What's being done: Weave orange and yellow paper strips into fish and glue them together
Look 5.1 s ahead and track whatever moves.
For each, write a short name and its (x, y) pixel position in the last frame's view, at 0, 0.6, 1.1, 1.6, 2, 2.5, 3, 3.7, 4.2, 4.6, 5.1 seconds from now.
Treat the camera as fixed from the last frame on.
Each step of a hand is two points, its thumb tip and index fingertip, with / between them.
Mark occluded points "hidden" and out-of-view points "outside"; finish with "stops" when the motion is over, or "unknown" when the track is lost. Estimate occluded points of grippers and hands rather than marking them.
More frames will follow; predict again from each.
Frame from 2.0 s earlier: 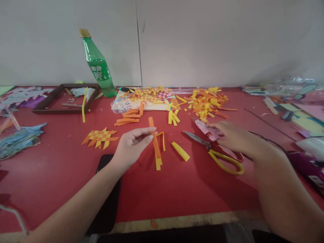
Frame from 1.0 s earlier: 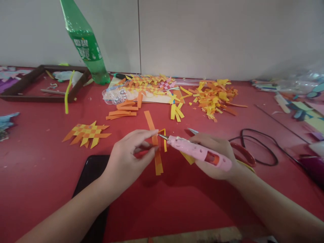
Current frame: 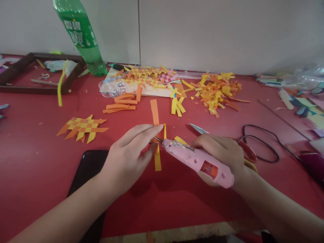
pink hot glue gun: (196, 160) (197, 160) (198, 161) (200, 158) (202, 158) (201, 158) (206, 123) (209, 126) stops
orange paper strip: (156, 126) (157, 125) (157, 125) (157, 125) (156, 123) (156, 123) (153, 131) (161, 140) (165, 146) (168, 148) (170, 148)
folded yellow paper strip: (181, 141) (181, 141) (181, 141) (181, 141) (181, 141) (181, 141) (181, 141) (180, 143) (194, 154) (192, 156) (190, 156)
left hand: (151, 141)/(161, 128) (151, 141)/(161, 129) (151, 141)/(162, 129) (152, 140)/(161, 129) (151, 140)/(158, 128) (151, 138)/(159, 127) (153, 142)/(155, 124) (160, 150)/(164, 133) (165, 154)/(170, 136) (166, 158)/(173, 139) (167, 161)/(176, 144)
right hand: (194, 154)/(196, 155) (195, 153)/(199, 156) (197, 152)/(200, 157) (198, 151)/(202, 156) (199, 152)/(204, 157) (199, 151)/(203, 156) (221, 129)/(212, 121) (180, 141)/(183, 145) (176, 150)/(174, 149) (173, 154)/(180, 151) (173, 155)/(183, 150)

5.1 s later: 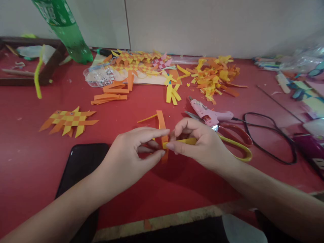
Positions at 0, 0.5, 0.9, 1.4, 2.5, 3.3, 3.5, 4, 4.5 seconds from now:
orange paper strip: (164, 137) (165, 136) (167, 137) (167, 142) (166, 139) (163, 138) (161, 135) (160, 135) (163, 145)
folded yellow paper strip: (183, 142) (184, 141) (184, 142) (183, 142) (181, 142) (180, 141) (177, 138) (176, 137) (176, 141)
left hand: (162, 151)/(171, 133) (162, 152)/(173, 135) (164, 154)/(175, 130) (168, 146)/(156, 113) (167, 144)/(155, 129) (163, 143)/(138, 138) (160, 139)/(136, 135) (160, 139)/(131, 137) (161, 144)/(131, 144)
right hand: (167, 144)/(178, 139) (167, 143)/(182, 140) (168, 144)/(184, 141) (171, 144)/(182, 140) (169, 147)/(172, 146) (170, 144)/(173, 143) (173, 140)/(177, 143) (173, 140)/(178, 143) (176, 140)/(182, 146)

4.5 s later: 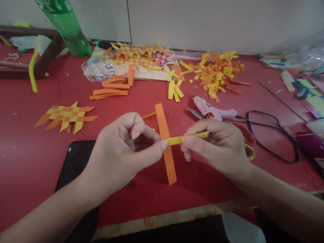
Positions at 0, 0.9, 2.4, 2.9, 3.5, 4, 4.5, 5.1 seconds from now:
pink hot glue gun: (209, 109) (209, 109) (224, 107) (264, 72) (206, 144) (207, 142) (201, 144) (204, 145)
orange paper strip: (166, 142) (179, 139) (147, 129) (145, 121) (150, 123) (146, 119) (150, 120) (151, 120)
folded yellow paper strip: (185, 138) (180, 127) (166, 129) (162, 130) (160, 127) (160, 130) (160, 135) (157, 133)
left hand: (164, 141)/(132, 141) (160, 134)/(165, 120) (151, 122)/(145, 126) (150, 121)/(144, 118) (155, 124)/(146, 124) (151, 118)/(147, 116) (152, 122)/(148, 123) (151, 125)/(147, 124)
right hand: (179, 138)/(185, 144) (186, 126)/(190, 126) (223, 111)/(216, 104) (230, 106)/(241, 102) (197, 139)/(192, 133) (197, 134)/(195, 132) (195, 136)/(193, 136) (196, 137)/(195, 136)

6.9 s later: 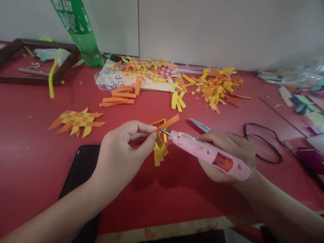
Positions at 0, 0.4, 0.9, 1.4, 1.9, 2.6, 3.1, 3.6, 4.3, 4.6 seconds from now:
pink hot glue gun: (208, 153) (207, 154) (208, 153) (209, 153) (210, 154) (209, 155) (212, 155) stops
folded yellow paper strip: (161, 144) (162, 145) (161, 144) (161, 144) (165, 144) (167, 147) stops

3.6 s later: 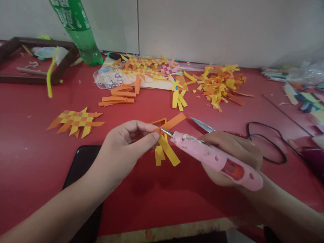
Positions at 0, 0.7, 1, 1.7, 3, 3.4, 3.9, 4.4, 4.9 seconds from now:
pink hot glue gun: (215, 159) (216, 157) (216, 158) (207, 122) (209, 119) stops
orange paper strip: (159, 132) (156, 127) (156, 127) (144, 119) (161, 137) (162, 140) (162, 137) (162, 137) (159, 133)
folded yellow paper strip: (170, 151) (169, 149) (169, 149) (161, 135) (169, 158) (170, 160) (170, 154) (173, 157) (172, 152)
folded yellow paper strip: (166, 134) (166, 134) (166, 134) (166, 134) (211, 136) (207, 138) (187, 134) (183, 135) (181, 128)
left hand: (160, 133)/(155, 134) (157, 129)/(152, 130) (157, 130)/(152, 130) (145, 120)/(138, 121) (161, 137)/(156, 137) (163, 141)/(158, 141) (162, 138)/(160, 138) (162, 139)/(159, 139) (158, 135)/(156, 134)
right hand: (203, 148)/(203, 147) (207, 146)/(204, 146) (205, 147)/(204, 147) (225, 126)/(211, 116) (199, 125)/(201, 122) (207, 127)/(192, 132) (186, 135)/(188, 125) (182, 137)/(187, 127) (180, 141)/(180, 134)

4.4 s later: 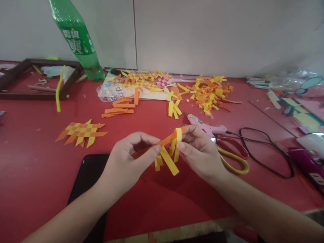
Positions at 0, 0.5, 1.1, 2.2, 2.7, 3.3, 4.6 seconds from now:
orange paper strip: (159, 144) (157, 141) (159, 141) (160, 143) (165, 150) (166, 150) (168, 151)
folded yellow paper strip: (170, 161) (169, 157) (168, 158) (167, 159) (169, 167) (169, 170) (173, 170)
folded yellow paper strip: (178, 141) (176, 136) (168, 140) (168, 150) (174, 167) stops
left hand: (160, 146)/(157, 146) (156, 142)/(154, 141) (159, 144)/(158, 142) (159, 146)/(163, 141) (166, 153)/(168, 147) (165, 152)/(166, 146) (169, 153)/(167, 157)
right hand: (176, 144)/(181, 134) (175, 147)/(175, 141) (169, 149)/(178, 140) (174, 149)/(167, 146) (169, 150)/(170, 148) (168, 150)/(168, 150) (169, 157)/(173, 162)

